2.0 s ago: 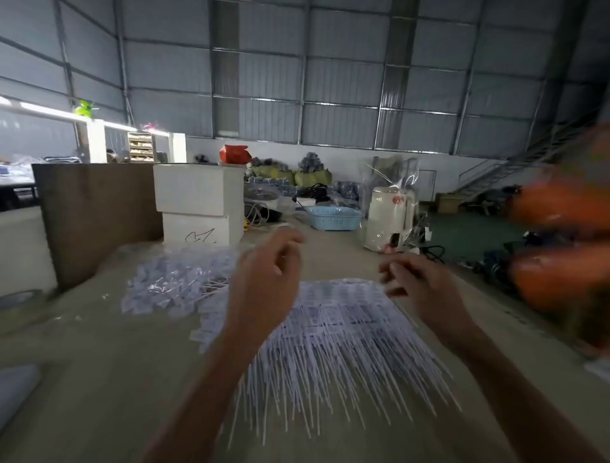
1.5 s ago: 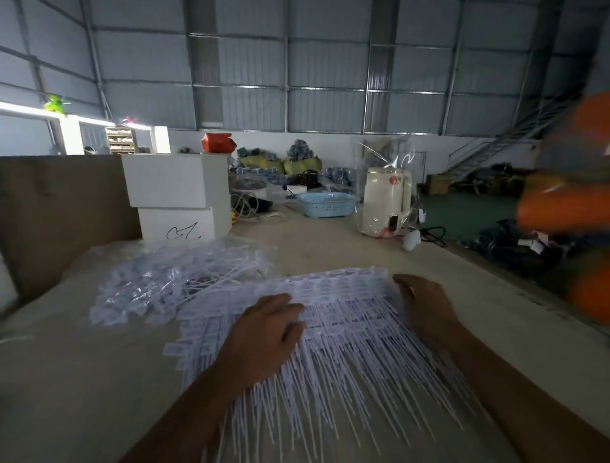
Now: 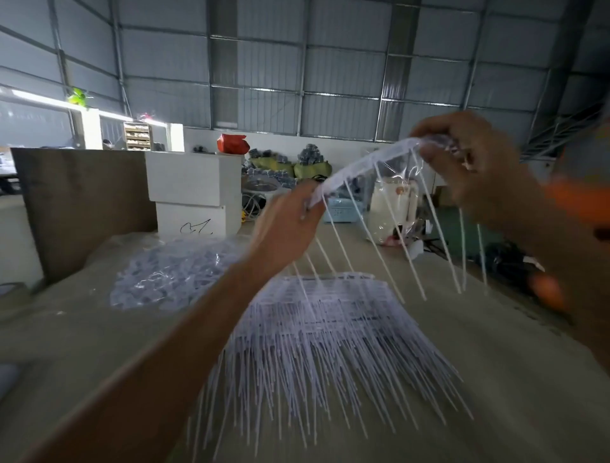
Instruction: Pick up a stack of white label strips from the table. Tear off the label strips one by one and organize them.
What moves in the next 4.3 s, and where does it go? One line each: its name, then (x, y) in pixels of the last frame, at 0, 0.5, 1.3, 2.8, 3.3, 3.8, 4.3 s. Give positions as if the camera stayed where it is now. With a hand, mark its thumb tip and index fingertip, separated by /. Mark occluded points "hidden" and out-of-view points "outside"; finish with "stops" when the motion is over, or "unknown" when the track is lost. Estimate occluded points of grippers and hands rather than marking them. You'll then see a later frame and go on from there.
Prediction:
strip of joined white label tags: (367, 164) (315, 311) (263, 327) (249, 328) (253, 324) (244, 336) (251, 336)
left hand: (321, 200)/(324, 193) (262, 308)/(274, 298) (349, 328)/(354, 318) (326, 327)/(335, 324) (338, 326)/(338, 314) (339, 323)/(339, 307) (336, 329)/(337, 305)
right hand: (422, 146)/(412, 135) (375, 307)/(369, 314) (363, 324)/(363, 316) (364, 314)/(358, 317) (368, 310)/(361, 307) (377, 309)/(361, 316) (359, 309)/(359, 334)

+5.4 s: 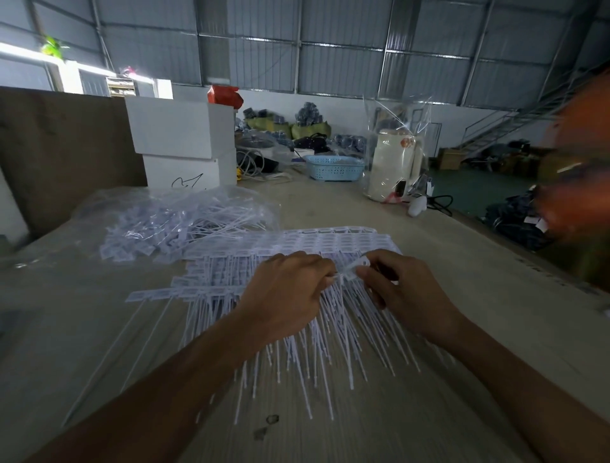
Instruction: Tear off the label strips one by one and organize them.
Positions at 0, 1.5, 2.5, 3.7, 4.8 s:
strip of joined white label tags: (248, 288) (255, 284) (277, 266) (267, 274) (274, 271)
bunch of white label tags: hidden hidden (371, 238) (375, 258) (380, 249)
left hand: (329, 272)/(330, 276) (336, 282)/(336, 260) (325, 262)/(338, 256) (337, 263)/(340, 248) (337, 266)/(333, 255)
right hand: (359, 265)/(363, 280) (354, 261)/(350, 284) (358, 261)/(355, 270) (370, 257)/(361, 275) (367, 251)/(365, 280)

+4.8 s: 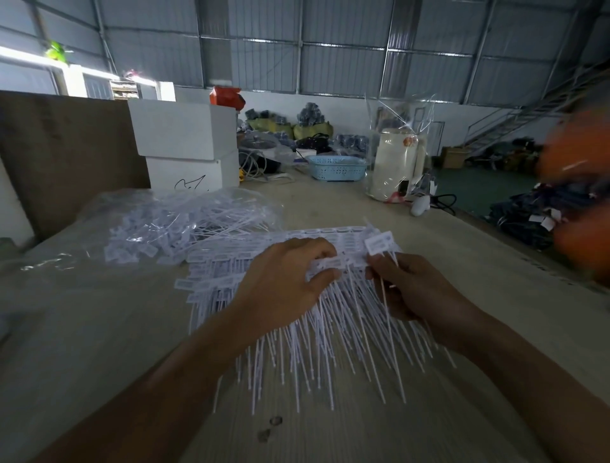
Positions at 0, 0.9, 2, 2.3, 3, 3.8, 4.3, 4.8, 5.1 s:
strip of joined white label tags: (276, 273) (280, 276) (292, 270) (302, 264) (306, 271) (320, 275) (305, 275) (307, 279) (319, 268)
bunch of white label tags: (383, 250) (385, 242) (389, 245) (387, 243) (383, 245) (403, 241) (450, 240) (372, 258) (381, 250)
left hand: (340, 268)/(336, 257) (338, 253)/(341, 260) (349, 268)/(350, 257) (341, 265)/(345, 243) (331, 257)/(340, 259) (361, 272)/(361, 260) (351, 267)/(354, 256) (354, 278)/(351, 258) (341, 271)/(344, 256)
right hand: (370, 252)/(368, 281) (373, 248)/(370, 276) (378, 246)/(370, 273) (369, 249)/(366, 279) (367, 254)/(372, 285) (394, 240)/(398, 270) (442, 237)/(431, 246) (357, 268)/(363, 299) (372, 257)/(374, 283)

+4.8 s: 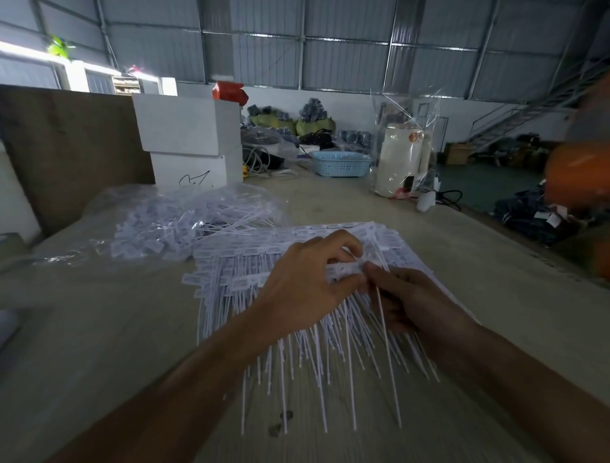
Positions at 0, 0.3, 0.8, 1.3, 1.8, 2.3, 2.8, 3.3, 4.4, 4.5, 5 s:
strip of joined white label tags: (315, 274) (326, 263) (328, 265) (327, 261) (326, 270) (339, 269) (341, 261) (338, 258) (331, 257) (333, 260) (341, 271)
bunch of white label tags: (381, 253) (390, 245) (388, 244) (390, 242) (442, 235) (383, 243) (398, 241) (393, 240) (402, 235) stops
left hand: (362, 273)/(360, 253) (349, 266)/(352, 251) (336, 259)/(348, 274) (352, 258)/(355, 250) (362, 270)/(363, 254) (353, 270)/(368, 246) (353, 265)/(355, 247) (346, 257)/(348, 246) (350, 257)/(350, 247) (350, 264)/(351, 252) (356, 267)/(362, 271)
right hand: (366, 263)/(371, 294) (380, 252)/(383, 278) (377, 258)/(386, 286) (385, 244)/(394, 280) (434, 235)/(439, 256) (375, 253)/(372, 283) (382, 254)/(396, 277) (381, 255)/(384, 280) (390, 243)/(403, 273) (391, 244)/(405, 273) (390, 245)/(396, 278)

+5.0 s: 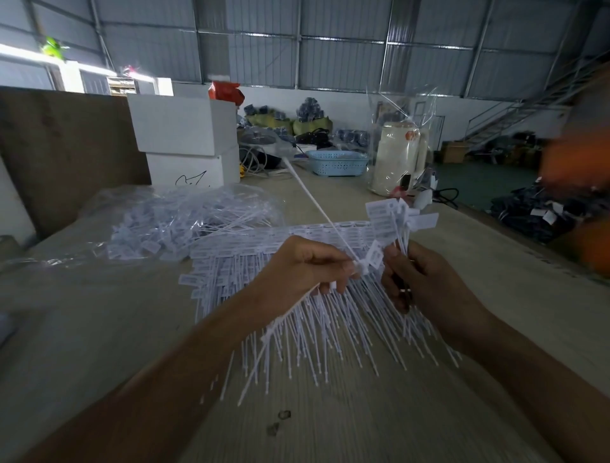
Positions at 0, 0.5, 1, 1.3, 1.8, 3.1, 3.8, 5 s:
strip of joined white label tags: (338, 271) (331, 262) (344, 269) (345, 259) (349, 256) (332, 259) (362, 254) (365, 251)
bunch of white label tags: (400, 234) (462, 233) (385, 247) (391, 242) (392, 241) (446, 238) (408, 235) (416, 228)
left hand: (354, 267)/(360, 271) (353, 261)/(355, 259) (349, 263)/(357, 251) (347, 261)/(351, 245) (349, 253)/(357, 249) (341, 263)/(351, 248) (346, 261)/(355, 244) (347, 246)/(359, 272)
right hand: (387, 244)/(393, 277) (445, 236)/(445, 254) (362, 263)/(373, 289) (376, 254)/(378, 277) (374, 255)/(361, 268) (426, 238)/(416, 249) (385, 254)/(383, 273) (390, 251)/(387, 274)

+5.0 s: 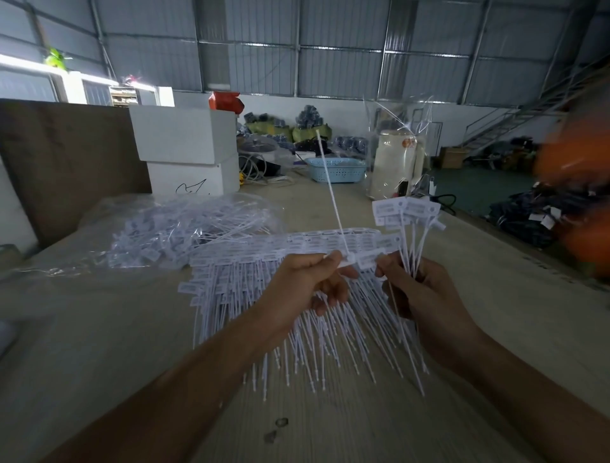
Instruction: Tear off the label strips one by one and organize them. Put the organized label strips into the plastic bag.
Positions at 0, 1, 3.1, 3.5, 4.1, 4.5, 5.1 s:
bunch of white label tags: (408, 235) (414, 229) (181, 175) (175, 217) hidden hidden hidden
clear plastic bag of label tags: (188, 231) (188, 231) (156, 225) (120, 209) (136, 206) (138, 202) (153, 206)
left hand: (341, 253)/(353, 279) (342, 248)/(350, 263) (170, 191)/(175, 193) (161, 154)/(157, 136) (173, 150)/(173, 135) (180, 155)/(185, 138) (236, 254)/(240, 244)
right hand: (383, 258)/(380, 280) (392, 251)/(381, 272) (189, 194)/(183, 188) (195, 216)/(185, 203) (178, 224)/(169, 188) (189, 231)/(180, 191) (249, 233)/(241, 220)

